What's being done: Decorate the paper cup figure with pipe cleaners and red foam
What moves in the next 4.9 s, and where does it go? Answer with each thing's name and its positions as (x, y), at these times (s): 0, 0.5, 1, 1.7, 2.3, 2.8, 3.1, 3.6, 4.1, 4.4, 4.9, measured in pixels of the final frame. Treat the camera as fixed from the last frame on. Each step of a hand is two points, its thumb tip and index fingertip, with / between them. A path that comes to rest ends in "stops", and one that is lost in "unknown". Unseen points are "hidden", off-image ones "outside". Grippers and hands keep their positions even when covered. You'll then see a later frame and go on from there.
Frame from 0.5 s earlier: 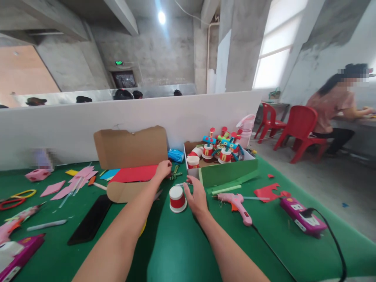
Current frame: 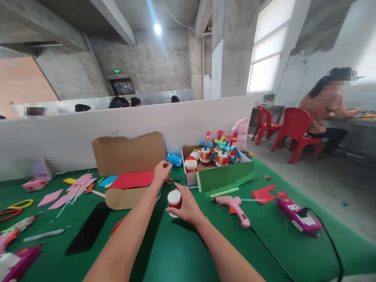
green striped pipe cleaner coil: (166, 181) (154, 189) (165, 193) (166, 189) (171, 190) (174, 188) (174, 188) (173, 187) (170, 193) stops
left hand: (172, 164)/(171, 166) (153, 183)/(156, 183) (167, 189)/(168, 189) (166, 191)/(170, 187) (171, 194)/(172, 185) (170, 195)/(170, 185) (170, 193)/(169, 188) (166, 191)/(166, 187) (175, 200)/(174, 187) (171, 196)/(172, 190) (174, 197)/(175, 189)
right hand: (167, 210)/(173, 183) (177, 192)/(177, 181) (176, 199)/(178, 179) (176, 198)/(177, 182) (178, 191)/(176, 187) (181, 188)/(180, 183) (180, 189)/(179, 183) (181, 188)/(180, 184) (174, 195)/(173, 191) stops

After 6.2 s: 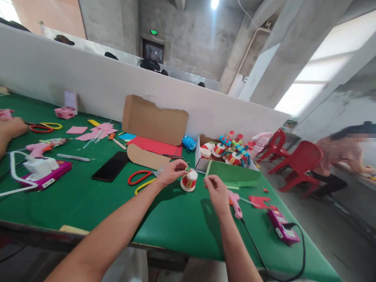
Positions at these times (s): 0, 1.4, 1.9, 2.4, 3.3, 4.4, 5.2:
green striped pipe cleaner coil: (184, 170) (176, 177) stops
pink hot glue gun: (234, 200) (234, 200) (234, 200) (233, 199) (226, 186) (211, 176) (213, 177)
left hand: (190, 173)/(188, 168) (181, 173)/(184, 173) (181, 172)/(185, 173) (180, 171)/(183, 172) (179, 169)/(182, 171) (181, 171)/(184, 172) (182, 172)/(184, 173)
right hand: (207, 178)/(206, 181) (186, 173)/(183, 173) (205, 174)/(203, 173) (236, 203)/(239, 208) (225, 185)/(219, 187) (210, 181)/(206, 185) (212, 182)/(206, 184)

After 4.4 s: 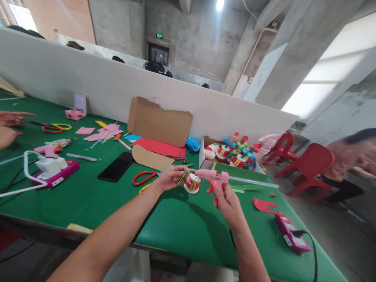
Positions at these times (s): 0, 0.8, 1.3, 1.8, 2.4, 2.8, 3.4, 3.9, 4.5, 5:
pink hot glue gun: (215, 179) (218, 179) (217, 179) (217, 179) (216, 179) (217, 180) (216, 182) (218, 182) (233, 185) (242, 198)
right hand: (214, 184)/(210, 188) (216, 185)/(211, 187) (214, 185)/(209, 186) (214, 185)/(210, 186) (213, 185)/(209, 187) (215, 186)/(210, 187) (214, 187)/(209, 188) (216, 188)/(211, 189) (227, 190)/(224, 189) (238, 203)/(239, 207)

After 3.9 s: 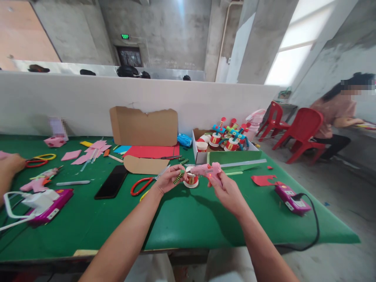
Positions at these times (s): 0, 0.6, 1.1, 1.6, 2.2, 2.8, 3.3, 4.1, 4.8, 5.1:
green striped pipe cleaner coil: (179, 177) (176, 175) (176, 172) (175, 171) (178, 168) (185, 164) stops
pink hot glue gun: (210, 171) (225, 169) (241, 179) (240, 183) stops
left hand: (181, 171)/(184, 172) (178, 167)/(181, 168) (175, 165)/(178, 165) (175, 164)/(178, 164) (178, 164)/(178, 162) (184, 165)/(183, 164) (185, 166)/(184, 163) (183, 167)/(181, 164) stops
right hand: (210, 177)/(207, 178) (221, 175)/(220, 175) (239, 184)/(240, 188) (242, 186)/(244, 191) (198, 154)/(196, 155) (184, 168)/(188, 161) (186, 167)/(188, 165) (189, 168)/(187, 166) stops

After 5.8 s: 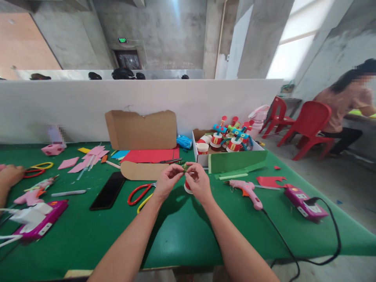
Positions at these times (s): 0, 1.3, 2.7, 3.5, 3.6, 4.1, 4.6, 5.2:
green striped pipe cleaner coil: (186, 167) (188, 166) (187, 167) (180, 166) (180, 166) (174, 165) stops
left hand: (185, 172)/(183, 171) (186, 173)/(183, 171) (185, 173)/(184, 163) (178, 170)/(179, 166) (177, 169)/(179, 166) stops
right hand: (186, 173)/(187, 173) (187, 172)/(188, 174) (200, 161)/(194, 167) (195, 166)/(193, 164) (195, 166)/(194, 163) (196, 164)/(196, 163) (200, 163)/(201, 166) (196, 163)/(195, 163)

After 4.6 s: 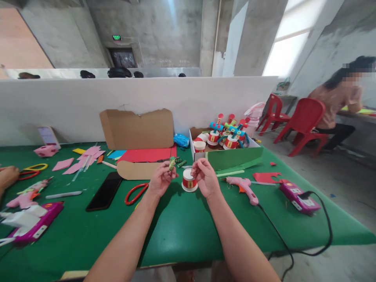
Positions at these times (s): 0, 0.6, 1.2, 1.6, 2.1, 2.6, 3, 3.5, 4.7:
green striped pipe cleaner coil: (172, 164) (173, 164) (174, 164) (167, 163) (179, 168) (181, 165) (183, 165) (183, 167) (176, 172)
left hand: (171, 168)/(173, 165) (172, 168)/(174, 166) (172, 168)/(173, 166) (167, 165)/(168, 163) (177, 173)/(180, 170) (178, 169)/(179, 165) (180, 174)/(182, 167) (179, 167)/(179, 168) (180, 170)/(177, 167)
right hand: (196, 161)/(198, 163) (192, 161)/(192, 161) (201, 158)/(200, 169) (184, 172)/(185, 178) (181, 171)/(181, 161) (183, 169)/(181, 164) (183, 169)/(179, 165) (184, 168)/(181, 164) (247, 175)/(244, 175)

